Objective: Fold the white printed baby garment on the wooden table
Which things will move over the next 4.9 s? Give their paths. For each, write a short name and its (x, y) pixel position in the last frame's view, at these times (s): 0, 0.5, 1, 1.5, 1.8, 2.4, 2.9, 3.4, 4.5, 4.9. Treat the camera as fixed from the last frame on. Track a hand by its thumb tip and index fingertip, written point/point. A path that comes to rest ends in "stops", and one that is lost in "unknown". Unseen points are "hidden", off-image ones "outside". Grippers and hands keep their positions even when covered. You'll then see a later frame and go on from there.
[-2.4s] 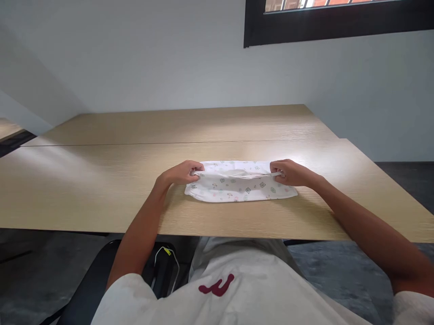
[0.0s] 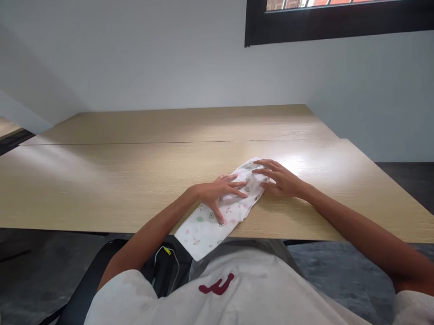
white printed baby pants: (225, 209) (242, 168) stops
left hand: (223, 223)/(248, 195) (218, 173)/(223, 170) (230, 177)/(236, 173) (231, 183)/(238, 185) (234, 183)/(236, 184) (233, 185)/(235, 186) (233, 185)/(237, 185) (233, 185)/(235, 186) (230, 185)/(231, 187) (230, 185)/(230, 188)
right hand: (261, 184)/(252, 174) (265, 174)/(265, 172) (261, 184)/(253, 182) (260, 184)/(257, 185) (260, 185)/(256, 186) (261, 186)/(258, 186) (265, 184)/(259, 184) (263, 182)/(257, 182) (266, 186)/(265, 190) (268, 186)/(265, 189)

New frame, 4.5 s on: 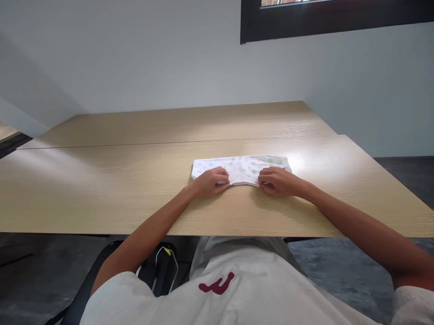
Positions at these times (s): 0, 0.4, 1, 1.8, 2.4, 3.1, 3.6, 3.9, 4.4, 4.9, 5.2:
left hand: (229, 185)/(229, 187) (228, 184)/(228, 187) (228, 181)/(232, 178) (232, 183)/(234, 184) (232, 185)/(234, 187) (235, 185)/(231, 187) (235, 184)/(233, 187) (234, 187)/(233, 188) (235, 186)/(231, 188) (233, 189)/(237, 185) (233, 189)/(241, 188)
right hand: (264, 184)/(264, 189) (266, 185)/(264, 188) (258, 188)/(262, 186) (259, 180)/(264, 182) (259, 189)/(264, 187) (257, 186)/(259, 186) (254, 188)/(264, 186) (254, 189)/(262, 186) (254, 186)/(257, 181) (254, 191)/(252, 187) (254, 192)/(248, 185)

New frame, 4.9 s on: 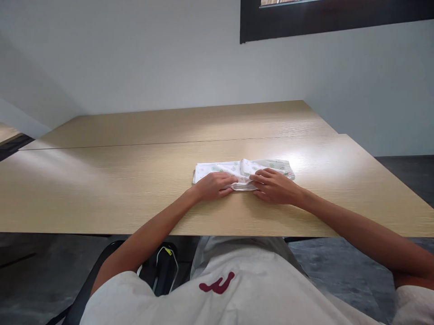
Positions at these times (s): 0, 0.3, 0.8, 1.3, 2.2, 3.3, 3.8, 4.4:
left hand: (234, 189)/(237, 185) (233, 188)/(241, 187) (235, 192)/(237, 186) (234, 189)/(237, 187) (235, 189)/(235, 186) (234, 185)/(235, 187) (233, 183)/(232, 183) (232, 180)/(238, 179)
right hand: (254, 191)/(253, 186) (254, 192)/(248, 185) (253, 194)/(248, 185) (253, 196)/(246, 186) (253, 195)/(248, 185) (254, 192)/(246, 184) (254, 192)/(246, 184) (261, 182)/(264, 186)

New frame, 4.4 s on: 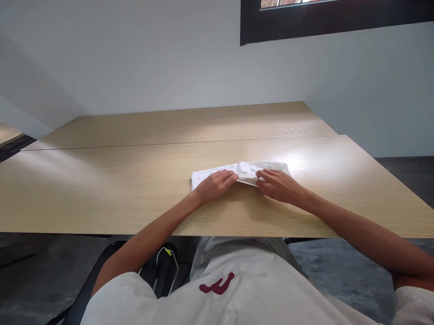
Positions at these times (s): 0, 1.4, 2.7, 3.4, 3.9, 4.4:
white printed baby pants: (242, 173) (243, 176) (243, 183) (243, 174) (240, 145) (246, 180)
left hand: (232, 180)/(238, 179) (231, 187)/(235, 186) (203, 176)/(202, 175) (203, 169)/(200, 170) (198, 138)/(198, 137) (204, 206)/(210, 202)
right hand: (261, 182)/(264, 187) (268, 182)/(267, 187) (279, 175)/(286, 172) (278, 160)/(284, 162) (285, 138)/(291, 138) (297, 193)/(295, 189)

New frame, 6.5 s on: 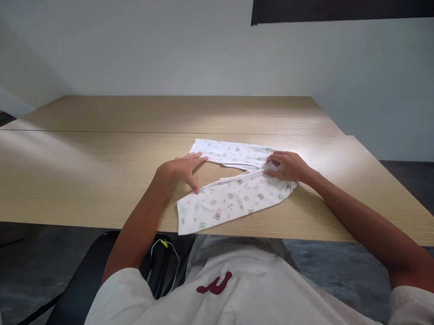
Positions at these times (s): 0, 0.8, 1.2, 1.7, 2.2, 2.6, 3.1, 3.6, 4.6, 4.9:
white printed baby pants: (244, 177) (247, 192) (257, 185) (259, 170) (248, 165) (246, 165) (245, 165) (248, 164) stops
left hand: (199, 193)/(208, 157) (175, 235)/(184, 238) (200, 157)/(200, 157) (214, 146)/(210, 147) (204, 164)/(207, 151) (203, 168)/(207, 159) (204, 171)/(205, 160) (238, 191)/(247, 166) (239, 181)/(238, 182) (240, 182)/(241, 184)
right hand: (265, 172)/(267, 165) (304, 241)/(294, 217) (327, 231)/(317, 222) (299, 168)/(299, 167) (284, 159)/(284, 152) (285, 160)/(286, 158) (284, 164)/(285, 158) (260, 183)/(254, 183) (265, 184)/(265, 186) (265, 185)/(266, 185)

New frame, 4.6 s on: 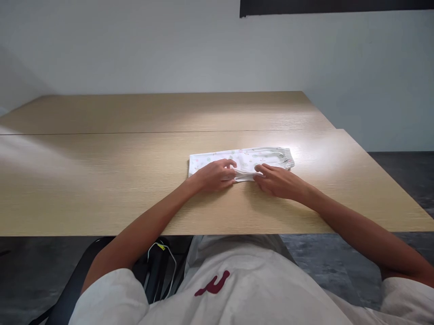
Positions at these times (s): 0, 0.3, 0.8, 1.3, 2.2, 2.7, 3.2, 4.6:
white printed baby pants: (242, 164) (244, 165) (244, 168) (245, 167) (244, 168) (244, 168) (253, 174) (251, 173)
left hand: (234, 179)/(233, 181) (235, 181)/(236, 182) (238, 185)/(233, 191) (240, 185)/(236, 191) (242, 187)/(242, 191) (242, 187)/(242, 191) (259, 215)/(272, 198) (259, 176)/(247, 160)
right hand: (260, 181)/(260, 183) (259, 183)/(261, 182) (257, 180)/(261, 182) (251, 182)/(246, 182) (262, 176)/(255, 179) (269, 174)/(263, 173) (283, 166)/(279, 159) (263, 175)/(260, 171)

